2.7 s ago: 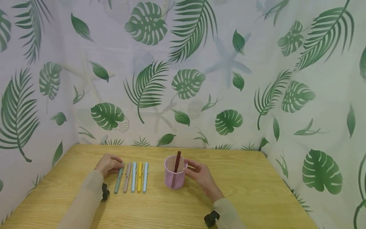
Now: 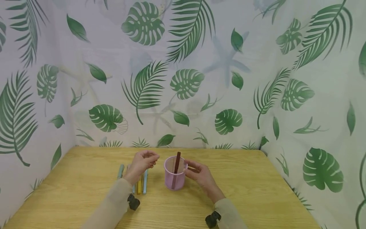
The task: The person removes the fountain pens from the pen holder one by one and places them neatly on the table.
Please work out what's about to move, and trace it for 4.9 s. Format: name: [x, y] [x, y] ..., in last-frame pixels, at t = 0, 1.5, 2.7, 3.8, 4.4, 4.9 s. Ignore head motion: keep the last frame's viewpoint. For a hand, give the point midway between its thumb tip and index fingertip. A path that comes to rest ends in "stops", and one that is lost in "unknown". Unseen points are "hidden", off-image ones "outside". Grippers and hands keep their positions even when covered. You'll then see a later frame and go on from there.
left hand: [167, 152] [183, 150] [186, 148] [186, 152] [185, 149] [183, 143]

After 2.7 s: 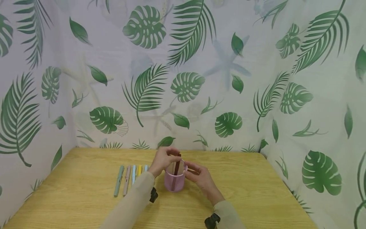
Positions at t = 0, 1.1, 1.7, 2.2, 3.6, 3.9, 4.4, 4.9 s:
dark red fountain pen: [176, 172] [175, 174] [175, 172] [176, 166] [167, 155] [164, 155] [157, 157] [146, 157]
left hand: [187, 152] [187, 156] [186, 153] [184, 146] [173, 136] [170, 136] [164, 136] [154, 137]

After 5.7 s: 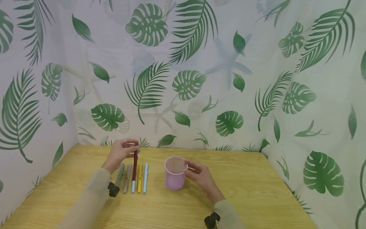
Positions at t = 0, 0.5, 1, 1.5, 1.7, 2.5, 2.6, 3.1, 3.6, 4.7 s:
dark red fountain pen: [136, 162] [131, 164] [124, 164] [121, 165] [118, 168] [114, 174] [114, 175] [113, 177] stops
left hand: [148, 142] [145, 143] [139, 143] [135, 145] [133, 146] [130, 154] [130, 155] [129, 158] [129, 159] [127, 158]

